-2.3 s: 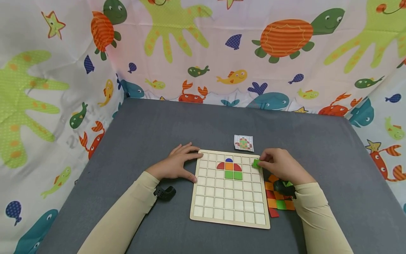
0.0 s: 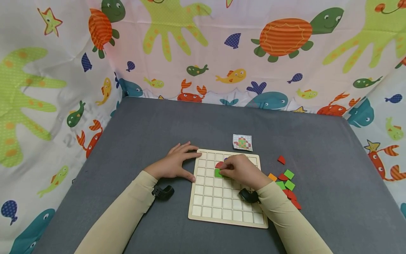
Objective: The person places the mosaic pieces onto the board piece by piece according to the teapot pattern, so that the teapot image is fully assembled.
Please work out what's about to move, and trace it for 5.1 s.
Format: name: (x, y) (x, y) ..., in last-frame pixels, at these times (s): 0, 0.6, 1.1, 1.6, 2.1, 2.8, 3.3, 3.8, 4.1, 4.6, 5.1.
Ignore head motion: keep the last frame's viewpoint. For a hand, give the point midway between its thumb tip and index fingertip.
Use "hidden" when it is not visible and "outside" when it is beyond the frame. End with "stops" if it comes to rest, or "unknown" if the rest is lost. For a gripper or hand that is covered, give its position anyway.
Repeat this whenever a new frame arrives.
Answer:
orange square tile: (272, 177) (272, 177) hidden hidden hidden (270, 178) (263, 171) (251, 176) (241, 179) (236, 184) (236, 183)
right hand: (220, 173) (222, 173) (231, 173) (251, 171) (264, 173) (267, 177) (262, 171) (252, 177) (243, 180) (239, 184) (239, 184)

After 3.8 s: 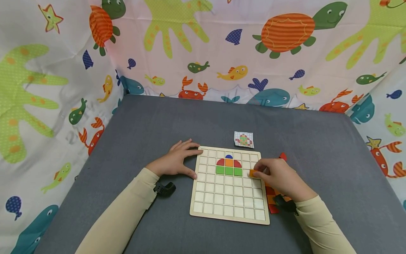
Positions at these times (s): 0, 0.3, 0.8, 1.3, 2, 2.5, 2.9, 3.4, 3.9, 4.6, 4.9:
orange square tile: (252, 173) (242, 176) (238, 181) stops
green square tile: (290, 171) (290, 171) (290, 171) (290, 171) (290, 171) (290, 171) (290, 171) (287, 170) (285, 169) (275, 158) (261, 162)
right hand: (253, 174) (244, 177) (240, 181) (240, 181) (266, 166) (280, 165) (288, 167) (287, 170) (285, 170) (276, 160) (264, 163)

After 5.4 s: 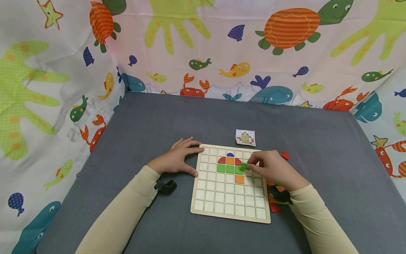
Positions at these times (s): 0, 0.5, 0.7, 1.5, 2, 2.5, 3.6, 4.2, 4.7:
green square tile: (244, 167) (232, 173) (232, 175) (230, 177) stops
right hand: (248, 167) (238, 173) (236, 175) (233, 177) (232, 178) (231, 178) (256, 168) (267, 178) (268, 179)

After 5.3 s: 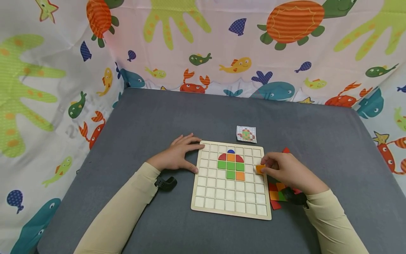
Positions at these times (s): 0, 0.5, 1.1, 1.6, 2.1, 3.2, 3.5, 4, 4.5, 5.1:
orange square tile: (260, 169) (241, 168) (223, 171) stops
right hand: (262, 168) (245, 168) (227, 171) (225, 172) (224, 174) (230, 174) (242, 172) (264, 171) (276, 173) (281, 178)

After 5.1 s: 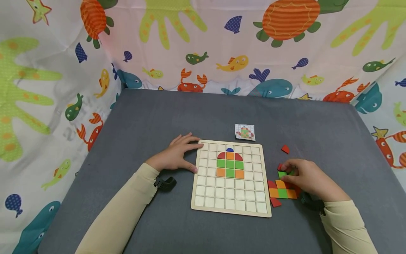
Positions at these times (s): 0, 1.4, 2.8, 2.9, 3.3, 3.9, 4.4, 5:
green square tile: (282, 175) (243, 179) (240, 184) stops
right hand: (280, 176) (246, 178) (250, 175) (254, 172) (270, 169) (275, 183) (277, 187) (277, 182)

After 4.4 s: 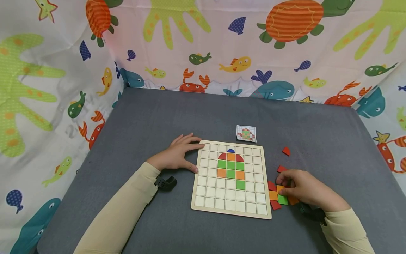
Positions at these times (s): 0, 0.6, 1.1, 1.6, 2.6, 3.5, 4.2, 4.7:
orange square tile: (280, 189) (278, 183) (253, 178) (238, 179) (230, 183) stops
right hand: (277, 189) (278, 183) (257, 179) (241, 179) (234, 185) (252, 179) (270, 194) (272, 195)

